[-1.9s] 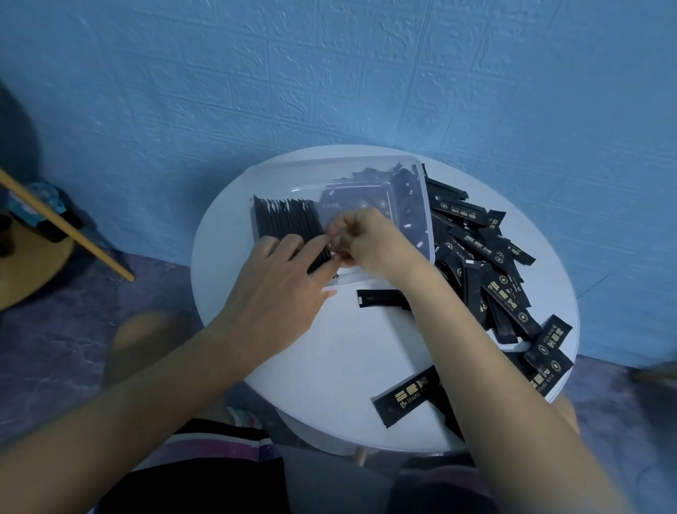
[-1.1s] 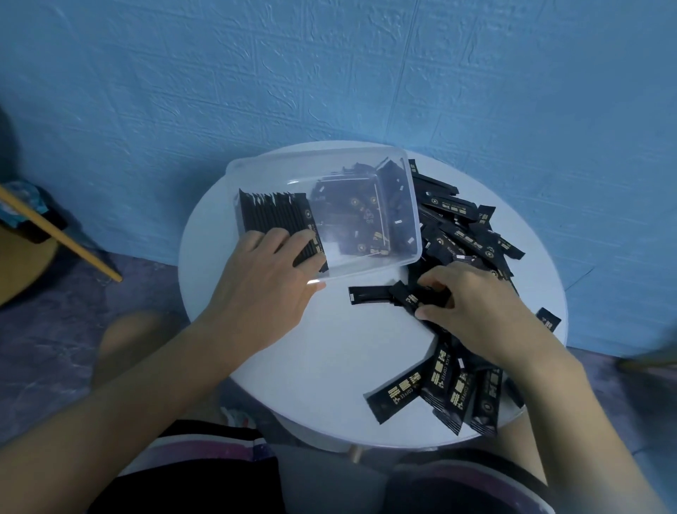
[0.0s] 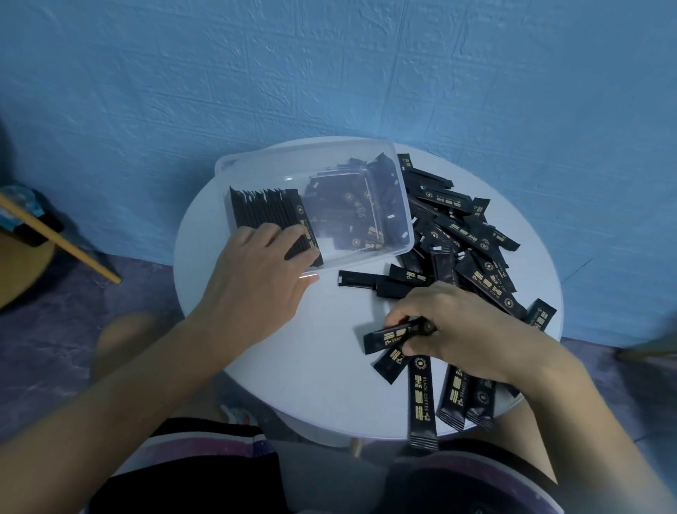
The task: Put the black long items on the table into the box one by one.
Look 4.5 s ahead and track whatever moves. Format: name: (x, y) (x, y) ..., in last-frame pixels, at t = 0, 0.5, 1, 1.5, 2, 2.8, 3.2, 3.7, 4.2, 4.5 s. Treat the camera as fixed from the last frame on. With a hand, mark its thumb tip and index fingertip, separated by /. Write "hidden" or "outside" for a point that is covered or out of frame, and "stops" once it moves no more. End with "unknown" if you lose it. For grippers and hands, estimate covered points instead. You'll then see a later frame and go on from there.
first bunch of black sachets: (400, 335) (392, 329) (387, 320) (359, 204) (322, 224) (308, 225) (316, 226) hidden hidden hidden
right hand: (400, 344)/(387, 328) (388, 338)/(384, 324) (378, 328)/(379, 320) (357, 200)/(349, 205) (327, 217)/(326, 217) (336, 233)/(316, 230) (355, 238)/(334, 232) (405, 330)/(399, 330) (412, 298)/(398, 294) (481, 346)/(468, 339)

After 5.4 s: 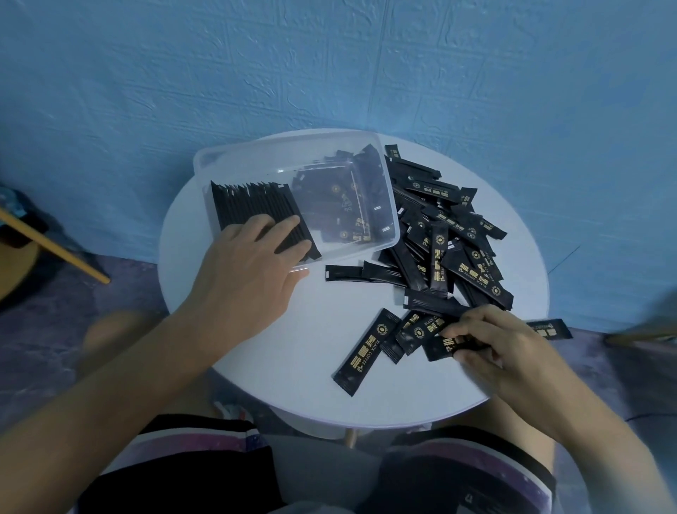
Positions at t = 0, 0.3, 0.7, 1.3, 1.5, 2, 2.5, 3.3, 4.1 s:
clear plastic box: (300, 200) (300, 200) (300, 201) (300, 200) (301, 200) (300, 199) (300, 200) (310, 206) (314, 208)
second bunch of black sachets: (461, 341) (447, 339) (419, 336) (403, 313) (404, 310) (393, 312) (381, 301) (317, 220) (312, 219)
left hand: (295, 261)/(297, 240) (296, 267)/(297, 240) (296, 266)/(298, 240) (296, 265)/(298, 238) (295, 266)/(298, 240) (295, 265)/(297, 239) (296, 267)/(297, 240) (301, 277)/(304, 243) (303, 281)/(312, 245)
right hand: (459, 357)/(442, 339) (444, 352)/(428, 340) (416, 347)/(397, 326) (402, 317)/(398, 312) (395, 315)/(391, 310) (403, 319)/(387, 312) (388, 300)/(386, 295) (310, 209)/(328, 216) (301, 230)/(327, 226)

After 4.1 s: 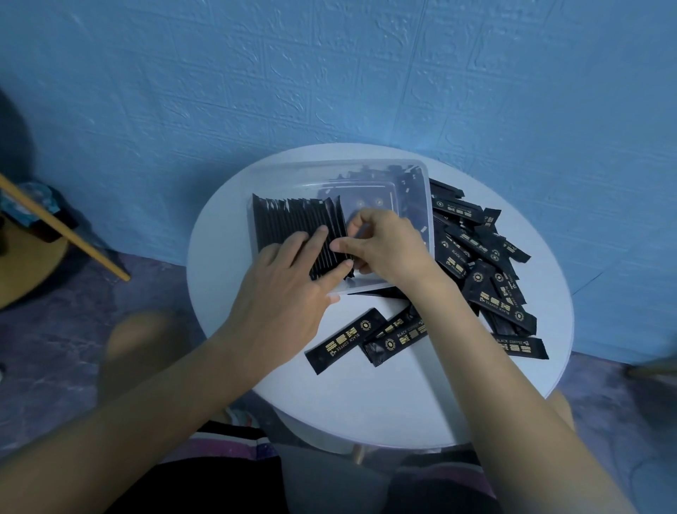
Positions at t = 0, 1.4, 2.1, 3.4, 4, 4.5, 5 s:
third bunch of black sachets: (400, 337) (400, 337) (393, 335) (350, 231) (342, 233) (341, 234) (338, 229)
left hand: (327, 294)/(337, 259) (334, 283)/(335, 258) (337, 281)/(335, 257) (334, 283)/(335, 257) (336, 285)/(344, 250) (339, 284)/(341, 251) (337, 275)/(336, 249)
right hand: (327, 244)/(352, 241) (393, 285)/(377, 280) (395, 340)/(383, 321) (348, 224)/(355, 211) (352, 231)/(346, 222) (369, 240)/(346, 233) (369, 242)/(353, 242)

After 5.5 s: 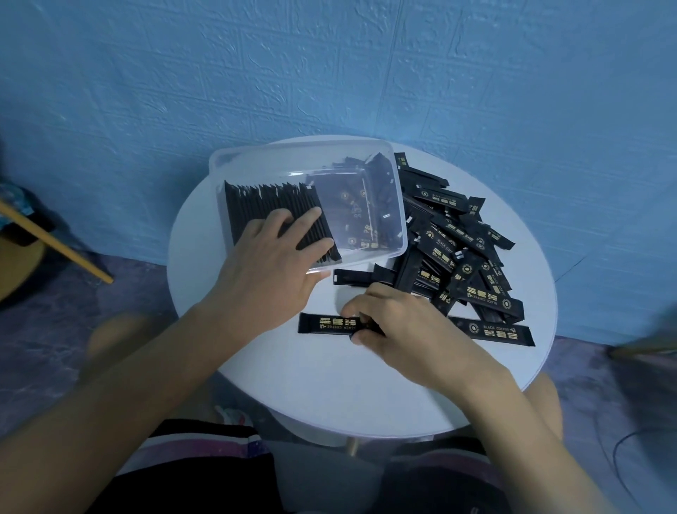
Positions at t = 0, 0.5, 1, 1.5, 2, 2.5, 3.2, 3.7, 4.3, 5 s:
fourth bunch of black sachets: (343, 324) (408, 289) (407, 276) (432, 212) (338, 228) (333, 226) (332, 227) (328, 225) (323, 223) hidden
fifth bunch of black sachets: hidden hidden hidden hidden hidden hidden hidden hidden (443, 247) (423, 211)
left hand: (317, 268)/(318, 240) (317, 268)/(319, 240) (315, 266)/(317, 239) (318, 275)/(321, 244) (324, 280)/(325, 248) (322, 286)/(322, 237) (321, 279)/(331, 241) (325, 276)/(332, 240) (315, 273)/(320, 242) (315, 275)/(320, 243)
right hand: (351, 330)/(341, 313) (410, 289)/(417, 298) (405, 271)/(411, 276) (432, 220)/(435, 224) (337, 222)/(348, 221) (334, 224)/(338, 222) (352, 231)/(336, 225) (355, 239)/(334, 222) (435, 260)/(434, 241) (409, 228)/(423, 224)

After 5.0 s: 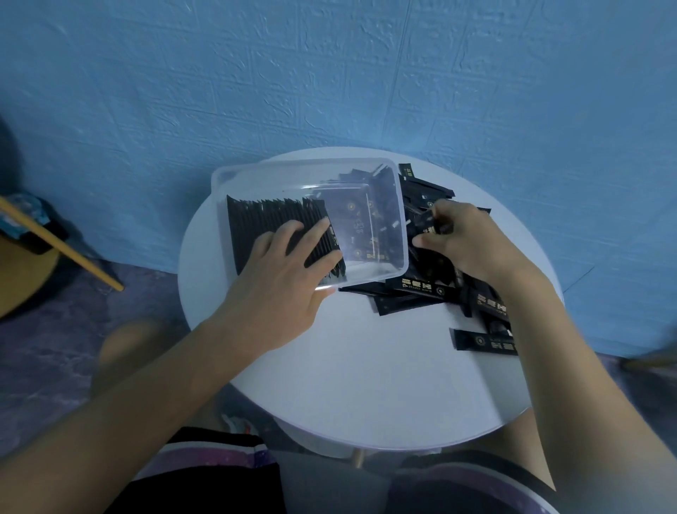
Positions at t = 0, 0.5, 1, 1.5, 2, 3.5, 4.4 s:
fifth bunch of black sachets: (428, 223) (444, 192) (349, 231) (337, 238) (335, 238) hidden hidden
sixth bunch of black sachets: hidden hidden hidden hidden hidden (490, 303) (467, 280)
right hand: (414, 238)/(428, 235) (452, 181)/(444, 182) (349, 214)/(358, 212) (345, 233)/(340, 219) (354, 246)/(334, 226) (476, 304)/(474, 298) (453, 267)/(461, 270)

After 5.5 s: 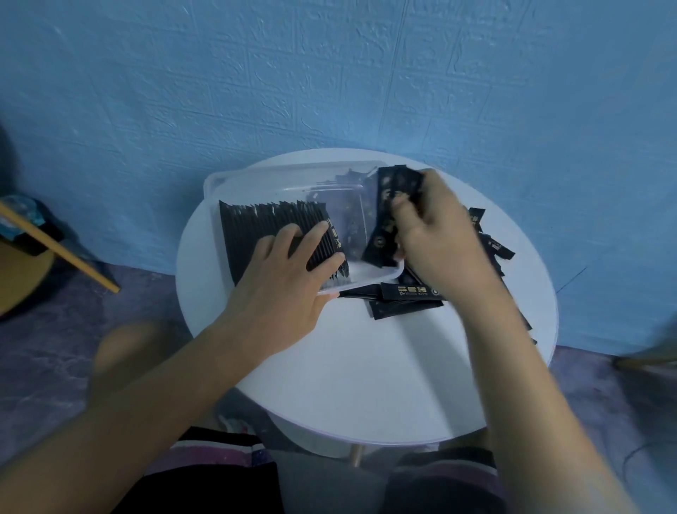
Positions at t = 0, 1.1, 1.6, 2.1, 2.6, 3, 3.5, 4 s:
sixth bunch of black sachets: (391, 215) (340, 236) (338, 237) (336, 237) (338, 237) (340, 236) hidden hidden
seventh bunch of black sachets: (410, 291) hidden hidden hidden hidden (410, 291) (408, 295) (394, 249)
right hand: (397, 192)/(398, 194) (348, 234)/(347, 227) (361, 244)/(339, 230) (360, 242)/(336, 231) (358, 240)/(339, 237) (413, 291)/(402, 281) (402, 302)/(396, 289) (404, 238)/(402, 237)

